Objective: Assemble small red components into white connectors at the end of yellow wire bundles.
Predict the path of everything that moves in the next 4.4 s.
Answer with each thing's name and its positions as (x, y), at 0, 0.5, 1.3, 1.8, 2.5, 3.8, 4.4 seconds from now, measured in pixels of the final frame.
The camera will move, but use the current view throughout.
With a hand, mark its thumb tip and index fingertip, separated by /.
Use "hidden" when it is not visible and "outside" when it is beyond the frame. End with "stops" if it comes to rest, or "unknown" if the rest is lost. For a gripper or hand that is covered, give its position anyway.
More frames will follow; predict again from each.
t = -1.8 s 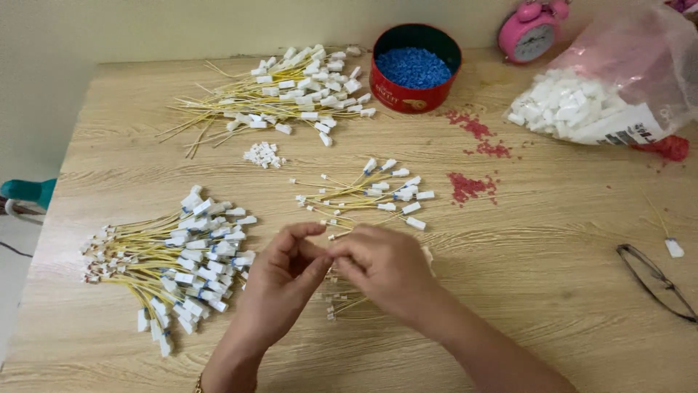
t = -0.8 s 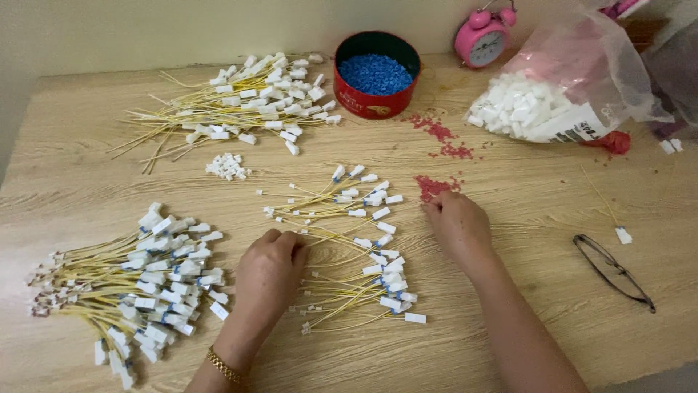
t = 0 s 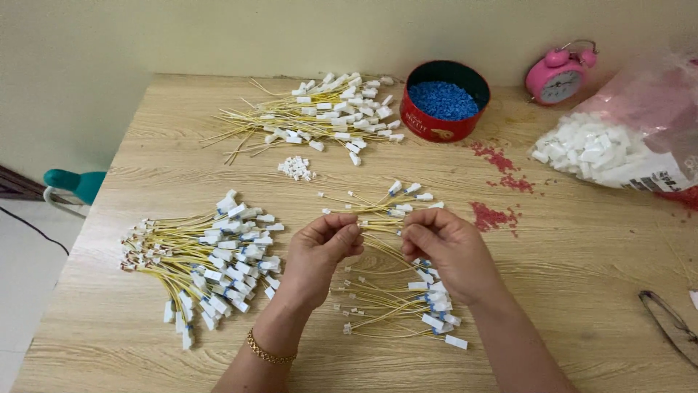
yellow wire with white connectors: (388, 250) (394, 254) (388, 250) (389, 252) (387, 258) (392, 279) (392, 279)
small red component: (405, 224) (382, 225) (380, 225) (377, 228) hidden hidden hidden
left hand: (354, 227)/(357, 223) (358, 227)/(359, 220) (364, 230)/(359, 215) (365, 231)/(361, 215) (364, 237)/(363, 219) (348, 238)/(345, 232) (346, 221)/(346, 215)
right hand: (414, 227)/(408, 224) (393, 229)/(385, 222) (389, 229)/(384, 221) (382, 231)/(380, 225) (377, 241)/(376, 237) (465, 254)/(460, 245) (474, 234)/(477, 230)

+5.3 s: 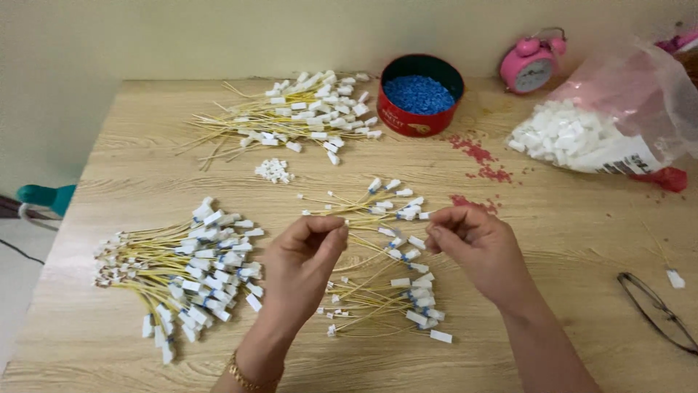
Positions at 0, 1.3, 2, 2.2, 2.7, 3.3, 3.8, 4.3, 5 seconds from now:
yellow wire with white connectors: (376, 248) (371, 256) (348, 267) (352, 271) (364, 286) (360, 301) hidden hidden hidden
yellow wire with white connectors: hidden hidden (354, 234) (354, 234) (352, 260) (356, 251) (368, 273) (376, 265) (382, 263)
small red component: (429, 224) (358, 239) hidden hidden hidden hidden hidden hidden hidden
left hand: (342, 233)/(343, 227) (349, 238)/(347, 222) (329, 248)/(330, 228) (317, 267)/(321, 253) (316, 271)/(314, 267) (316, 263)/(321, 264) (331, 283)/(332, 275) (332, 271)/(328, 263) (332, 261)/(335, 250)
right hand: (439, 231)/(433, 224) (363, 246)/(358, 237) (343, 251)/(336, 245) (349, 269)/(345, 267) (366, 291)/(365, 280) (374, 291)/(373, 284) (404, 287)/(405, 279) (467, 229)/(475, 226) (478, 221)/(481, 224)

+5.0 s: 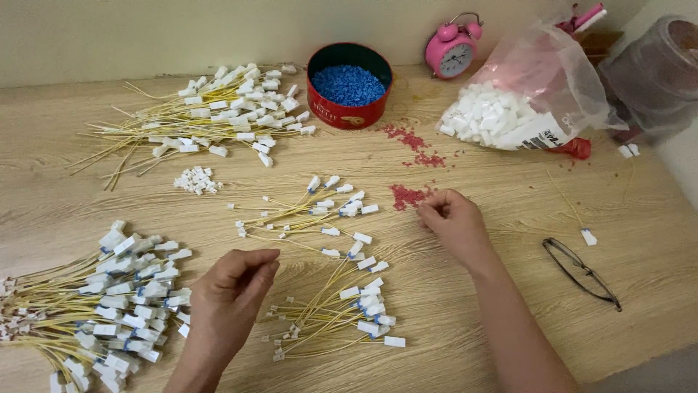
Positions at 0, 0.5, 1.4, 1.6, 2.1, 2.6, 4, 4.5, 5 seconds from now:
yellow wire with white connectors: (322, 271) (327, 277) (311, 255) (313, 256) (316, 262) (331, 281) (336, 279) (336, 279) hidden
small red component: (419, 205) (412, 202) (302, 260) hidden hidden hidden hidden hidden hidden
left hand: (273, 270)/(276, 257) (290, 276)/(298, 266) (296, 264)/(294, 244) (299, 267)/(296, 244) (293, 269)/(291, 241) (298, 291)/(294, 263) (236, 253)/(240, 241) (249, 259)/(245, 253) (254, 257)/(258, 248)
right hand: (421, 206)/(424, 209) (421, 208)/(413, 202) (311, 267)/(305, 259) (311, 272)/(307, 265) (314, 276)/(308, 271) (310, 291)/(301, 286) (414, 215)/(407, 204) (410, 217)/(411, 211) (405, 211)/(409, 211)

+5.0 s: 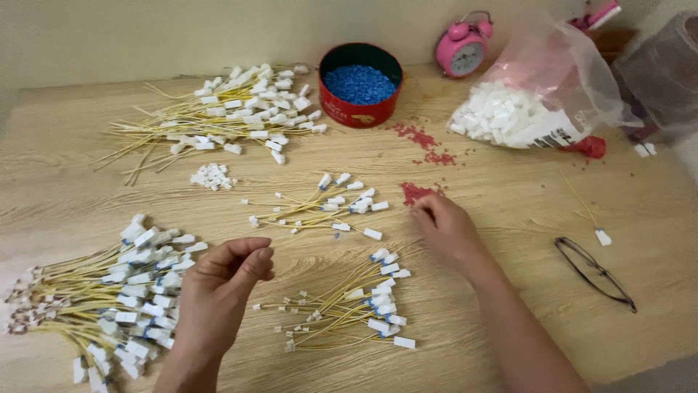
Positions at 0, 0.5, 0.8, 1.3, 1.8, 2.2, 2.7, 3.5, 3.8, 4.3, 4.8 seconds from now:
yellow wire with white connectors: (308, 236) (332, 253) (329, 265) (332, 273) (332, 270) (332, 278) (333, 281) (338, 282) (326, 294) (334, 283) (334, 283)
small red component: (413, 206) (359, 230) (332, 234) (333, 248) (319, 253) (309, 256) hidden hidden hidden hidden hidden
left hand: (264, 255)/(268, 247) (287, 249)/(294, 241) (289, 250)/(296, 242) (292, 250)/(299, 241) (294, 253)/(288, 232) (303, 259)/(296, 237) (304, 262)/(299, 238) (297, 295)/(300, 272) (271, 229)/(272, 216) (283, 202)/(282, 201) (279, 199)/(275, 196)
right hand: (413, 213)/(417, 212) (368, 231)/(360, 229) (344, 238)/(336, 234) (343, 247)/(339, 244) (326, 256)/(321, 248) (314, 262)/(312, 253) (316, 267)/(309, 259) (308, 296)/(306, 285) (321, 313)/(320, 302) (433, 214)/(427, 202) (431, 224)/(431, 220)

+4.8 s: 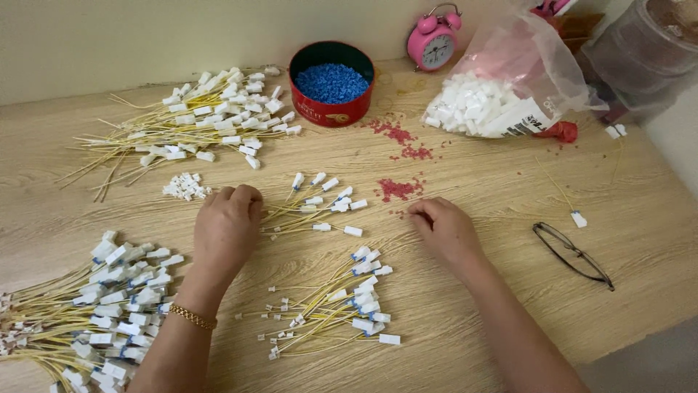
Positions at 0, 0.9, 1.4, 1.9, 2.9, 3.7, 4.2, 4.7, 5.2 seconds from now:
yellow wire with white connectors: (297, 211) (309, 226) (306, 234) (305, 248) (315, 261) (319, 267) (316, 280) stops
yellow wire with white connectors: hidden hidden hidden hidden (274, 216) (274, 216) (277, 208) (290, 204) (272, 203)
small red component: (409, 212) (359, 215) (293, 253) (280, 250) (279, 261) hidden hidden hidden hidden
left hand: (259, 203)/(255, 200) (256, 246)/(264, 236) (269, 255)/(274, 241) (271, 256)/(277, 248) (272, 262)/(264, 250) (274, 274)/(269, 259) (240, 217)/(237, 209) (248, 210)/(245, 209) (230, 197)/(231, 193)
right hand: (413, 217)/(413, 213) (362, 223)/(363, 221) (303, 257)/(295, 251) (290, 255)/(283, 247) (284, 266)/(283, 259) (286, 273)/(280, 269) (355, 246)/(348, 240) (401, 217)/(405, 213) (399, 217)/(404, 213)

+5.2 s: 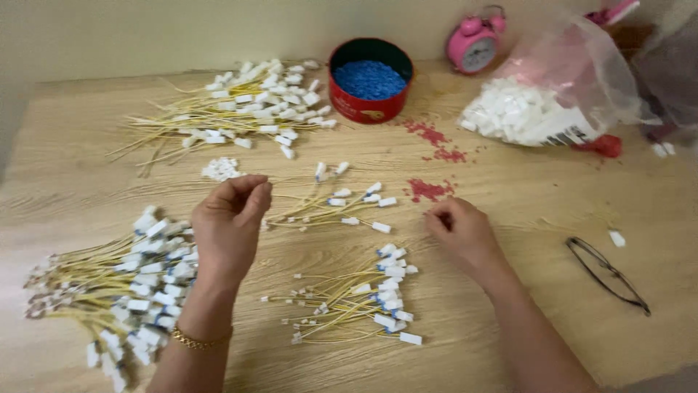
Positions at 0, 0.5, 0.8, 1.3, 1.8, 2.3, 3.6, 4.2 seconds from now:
yellow wire with white connectors: (305, 196) (333, 213) stops
small red component: (426, 215) (341, 223) (315, 228) (313, 235) hidden hidden hidden hidden
left hand: (265, 188)/(265, 184) (292, 230)/(298, 221) (295, 235)/(298, 223) (305, 242)/(299, 222) (306, 245)/(302, 228) (302, 243)/(300, 223) stops
right hand: (428, 220)/(433, 216) (348, 226)/(341, 227) (327, 233)/(319, 225) (322, 239)/(318, 232) (317, 248)/(317, 241) stops

